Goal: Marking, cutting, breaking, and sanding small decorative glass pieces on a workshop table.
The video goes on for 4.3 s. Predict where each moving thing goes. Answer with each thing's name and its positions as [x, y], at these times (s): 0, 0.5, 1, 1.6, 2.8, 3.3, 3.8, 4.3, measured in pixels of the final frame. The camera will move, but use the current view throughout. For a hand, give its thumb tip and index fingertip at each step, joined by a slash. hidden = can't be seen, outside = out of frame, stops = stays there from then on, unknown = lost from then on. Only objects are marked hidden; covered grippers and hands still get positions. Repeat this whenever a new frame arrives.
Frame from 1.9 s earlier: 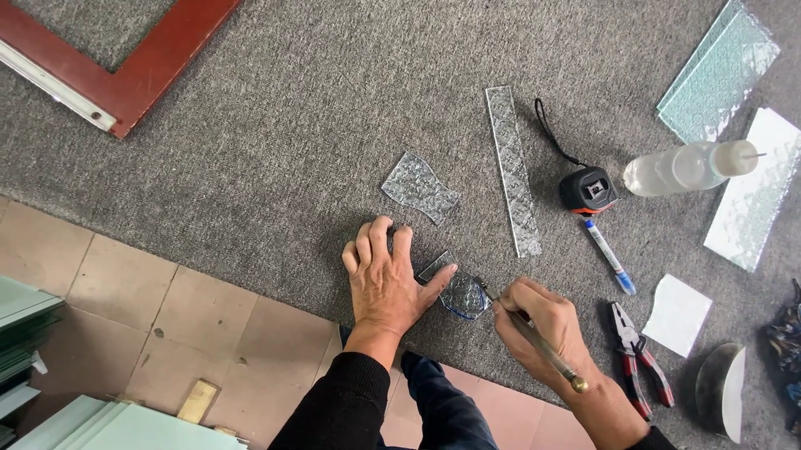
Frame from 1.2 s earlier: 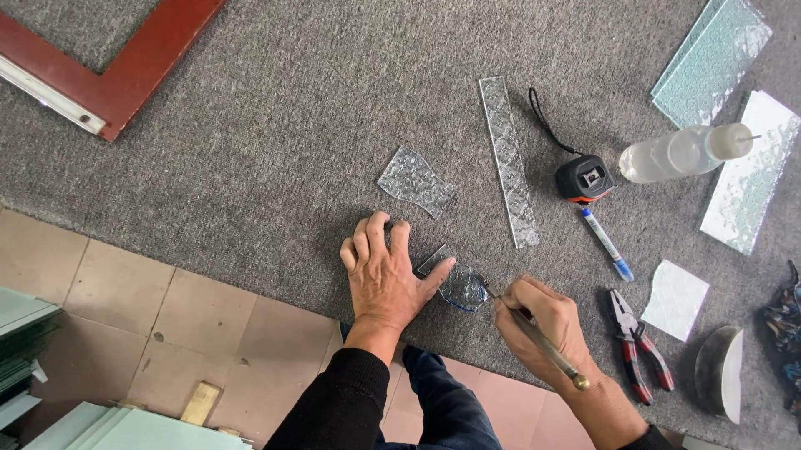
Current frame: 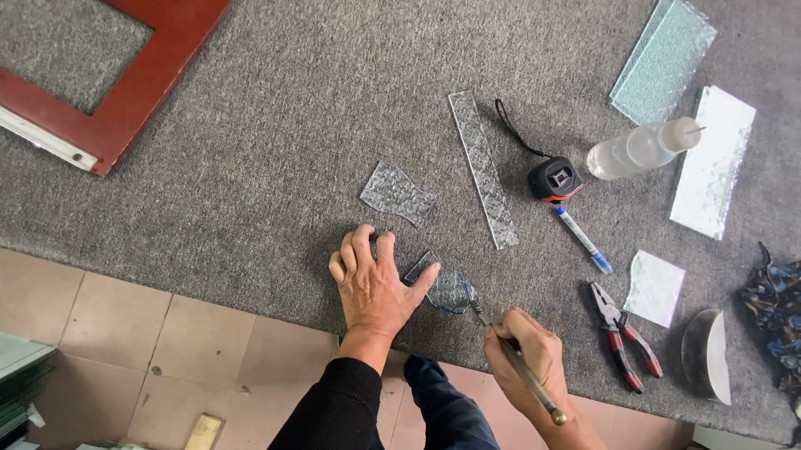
brass-tipped glass cutter: [518, 363] [554, 282] [532, 283] stops
red and black pliers: [621, 333] [621, 333] [612, 326] [484, 440] [448, 440] [449, 438] [458, 418] [476, 438]
pointed leaf-shaped glass piece: [442, 285] [438, 285] [467, 310] [446, 341] [442, 346] [431, 349] [424, 345] [425, 344]
left hand: [435, 265]/[390, 241] [444, 287]/[406, 262] [461, 290]/[455, 275] [454, 329]/[460, 291] [446, 335]/[453, 307] [444, 346]/[445, 333] [439, 337]/[459, 304] [443, 338]/[463, 297]
right hand: [491, 331]/[509, 348] [537, 293]/[554, 297] [595, 371]/[615, 343] outside [436, 446]/outside outside/[432, 445] outside/[435, 437] outside

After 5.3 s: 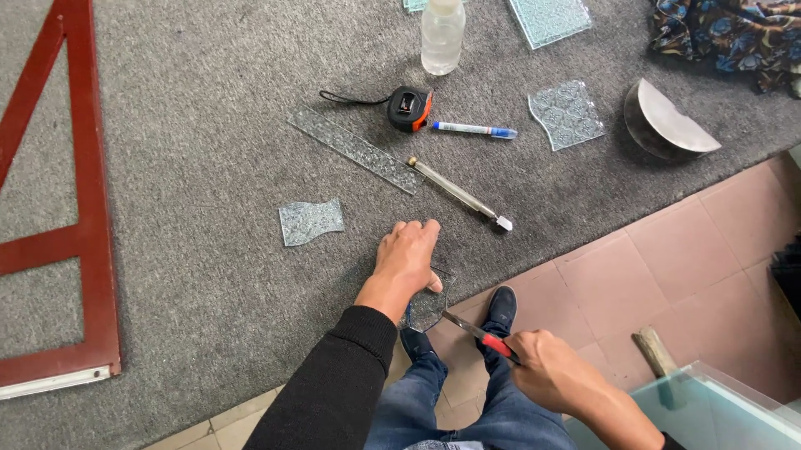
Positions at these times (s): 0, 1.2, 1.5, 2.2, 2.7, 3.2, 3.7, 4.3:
red and black pliers: [486, 337] [665, 48] [650, 5] [654, 11] stops
half-round sanding stone: [667, 121] [667, 121] [667, 121] [598, 132] [439, 153] [463, 144] [451, 167] [511, 190]
pointed leaf-shaped glass piece: [425, 307] [415, 252] [412, 238] [441, 176] [411, 238] [433, 205] [438, 209] [447, 215]
right hand: [525, 365]/[528, 373] [628, 106]/[641, 104] [625, 71]/[647, 32] [593, 162]/[590, 110] [441, 191]/[440, 125] [465, 152]/[464, 112] [463, 200]/[457, 138] [517, 205]/[490, 146]

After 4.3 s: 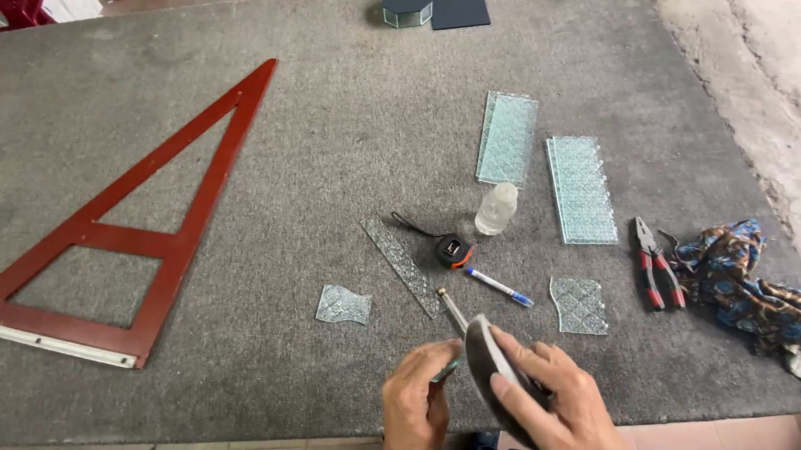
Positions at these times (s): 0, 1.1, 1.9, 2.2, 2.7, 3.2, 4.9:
half-round sanding stone: [497, 373] [504, 355] [436, 405] [439, 375] [424, 390] [463, 384] [468, 382]
pointed leaf-shaped glass piece: [446, 369] hidden [413, 360] [415, 361] [408, 358] [412, 356] hidden
right hand: [501, 383]/[495, 327] [499, 369]/[495, 330] [444, 411]/[451, 351] [444, 413]/[448, 352] [454, 400]/[443, 350] [486, 401]/[493, 335] [452, 388]/[488, 402]

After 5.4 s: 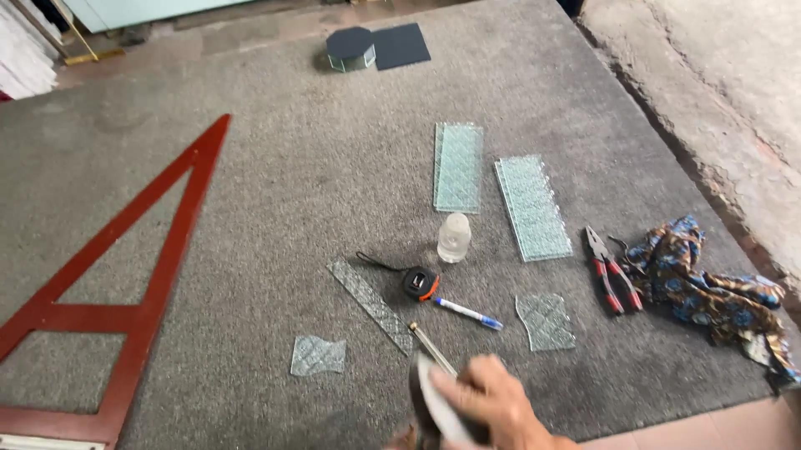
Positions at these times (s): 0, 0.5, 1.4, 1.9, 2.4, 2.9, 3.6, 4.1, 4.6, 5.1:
brass-tipped glass cutter: [433, 351] [433, 351] [433, 351] [433, 351] [433, 351] [433, 351] [433, 351] [433, 351] [433, 351] [418, 365]
half-round sanding stone: [438, 400] [443, 378] [603, 356] [604, 354] [606, 354] [449, 374] [449, 401] [626, 347] [624, 363] [624, 363]
pointed leaf-shaped glass piece: hidden [415, 426] [388, 391] [375, 390] [393, 387] [421, 410] [382, 403] [360, 399] [345, 396] [345, 396]
right hand: [442, 440]/[436, 374] [444, 405]/[438, 348] [584, 363]/[622, 339] [589, 362]/[620, 333] [597, 367]/[617, 333] [445, 396]/[446, 344] [445, 423]/[436, 371] [605, 349]/[648, 331] [494, 383]/[501, 365] [473, 392]/[467, 377]

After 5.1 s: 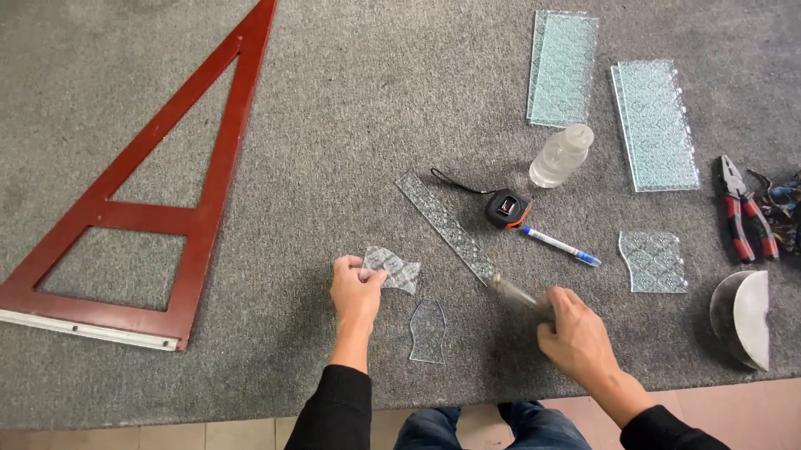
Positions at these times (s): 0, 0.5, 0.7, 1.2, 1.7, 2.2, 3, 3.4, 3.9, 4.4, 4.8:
brass-tipped glass cutter: [526, 300] [456, 347] [454, 361] [443, 320] [440, 291] [436, 290] [432, 287] [433, 288] [431, 284] [504, 312] [484, 327]
small wavy-sided patterned glass piece: [390, 269] [436, 347] [434, 342] [432, 329] stops
left hand: [382, 273]/[363, 263] [419, 342]/[419, 321] [436, 346]/[423, 317] [425, 375]/[406, 330] [425, 364]/[411, 325] [421, 365]/[406, 329] [423, 366]/[421, 345] [426, 368]/[396, 331] [432, 372]/[407, 328] [430, 376]/[433, 327] [426, 361]/[428, 319]
right hand: [551, 329]/[545, 313] [438, 395]/[453, 341] [462, 374]/[455, 367] [443, 344]/[449, 363] [453, 317]/[452, 300] [448, 315]/[447, 309] [446, 314]/[444, 307] [446, 313]/[445, 306] [450, 308]/[449, 302] [542, 339]/[526, 347] [525, 365]/[523, 367]

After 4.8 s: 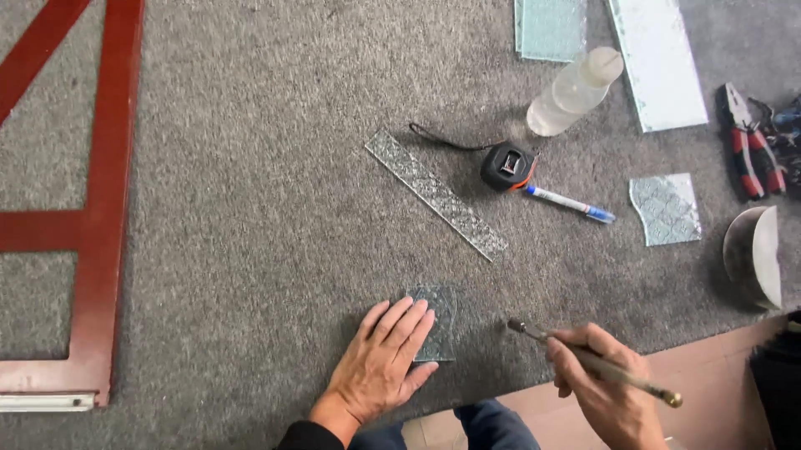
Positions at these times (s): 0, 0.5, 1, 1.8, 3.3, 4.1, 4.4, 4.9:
brass-tipped glass cutter: [593, 363] [569, 373] [530, 317] [556, 382] [499, 328] [495, 341] [499, 347] [501, 363]
right hand: [551, 348]/[547, 348] [528, 355]/[527, 354] [484, 303]/[489, 315] [511, 357]/[518, 359] [461, 305]/[485, 317] [463, 310]/[483, 325] [465, 317]/[488, 331] [474, 331]/[494, 348]

